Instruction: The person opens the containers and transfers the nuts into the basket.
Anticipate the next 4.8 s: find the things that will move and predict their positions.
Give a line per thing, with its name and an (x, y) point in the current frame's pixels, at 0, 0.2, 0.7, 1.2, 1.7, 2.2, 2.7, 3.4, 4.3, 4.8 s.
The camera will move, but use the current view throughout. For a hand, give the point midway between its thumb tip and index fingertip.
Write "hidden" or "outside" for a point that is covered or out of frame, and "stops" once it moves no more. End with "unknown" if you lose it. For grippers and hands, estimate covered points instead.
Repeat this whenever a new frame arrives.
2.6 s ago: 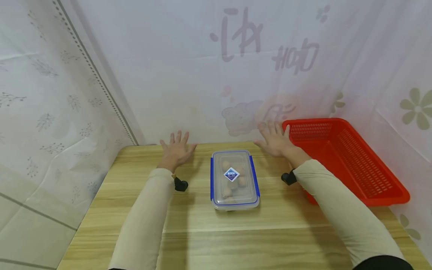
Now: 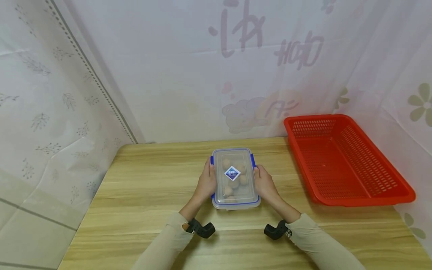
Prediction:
left hand: (205, 161) (205, 161) (205, 162) (205, 161) (205, 161) (205, 162) (204, 168) (203, 170) (209, 175) (206, 162)

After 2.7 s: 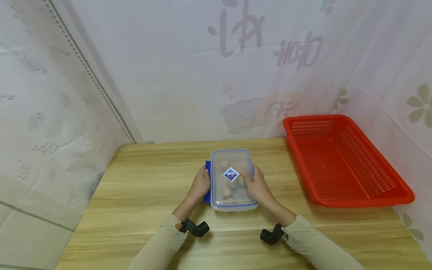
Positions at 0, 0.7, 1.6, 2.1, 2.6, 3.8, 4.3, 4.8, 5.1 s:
clear plastic lid with blue seal: (234, 178) (234, 178) (234, 177) (234, 170) (234, 153) (192, 164) (176, 176) (167, 181) (165, 183)
left hand: (202, 168) (202, 170) (207, 175) (205, 162) (202, 152) (166, 156) (150, 171) (140, 179) (137, 181)
right hand: (243, 169) (245, 170) (246, 175) (247, 163) (250, 152) (209, 155) (192, 171) (183, 178) (184, 181)

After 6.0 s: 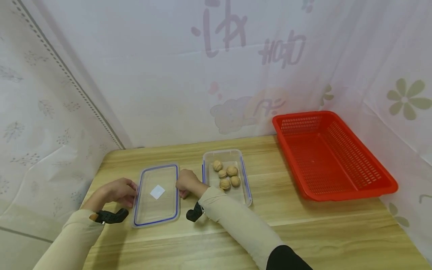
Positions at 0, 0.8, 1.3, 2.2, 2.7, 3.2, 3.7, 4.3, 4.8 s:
left hand: (130, 195) (128, 174) (151, 167) (191, 171) (199, 176) stops
right hand: (175, 190) (166, 175) (190, 163) (212, 157) (212, 160) (210, 165) (208, 168) stops

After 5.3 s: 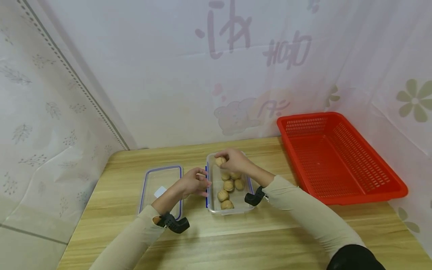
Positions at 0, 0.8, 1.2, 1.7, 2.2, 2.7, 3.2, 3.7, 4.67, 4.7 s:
walnut: (220, 160) (241, 146) (261, 133) (289, 123) (299, 125) (296, 135) (291, 138) stops
right hand: (212, 162) (233, 147) (254, 133) (281, 121) (292, 124) (290, 134) (287, 139) (284, 139) (286, 135) (287, 134)

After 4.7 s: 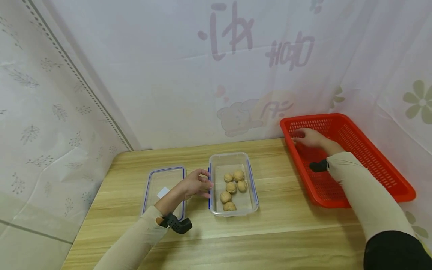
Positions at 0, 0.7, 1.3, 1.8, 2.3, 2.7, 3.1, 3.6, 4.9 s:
right hand: (290, 135) (295, 135) (289, 143) (277, 147) (261, 151) (246, 156) (232, 161) (220, 162) (222, 178)

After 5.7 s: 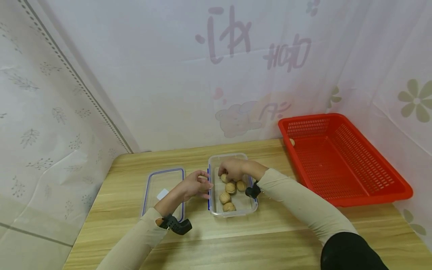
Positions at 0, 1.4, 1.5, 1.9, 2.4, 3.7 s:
walnut: (225, 178) (223, 163) (224, 161) (232, 152) (249, 139) (292, 124)
right hand: (218, 179) (214, 164) (215, 163) (223, 153) (240, 138) (285, 123)

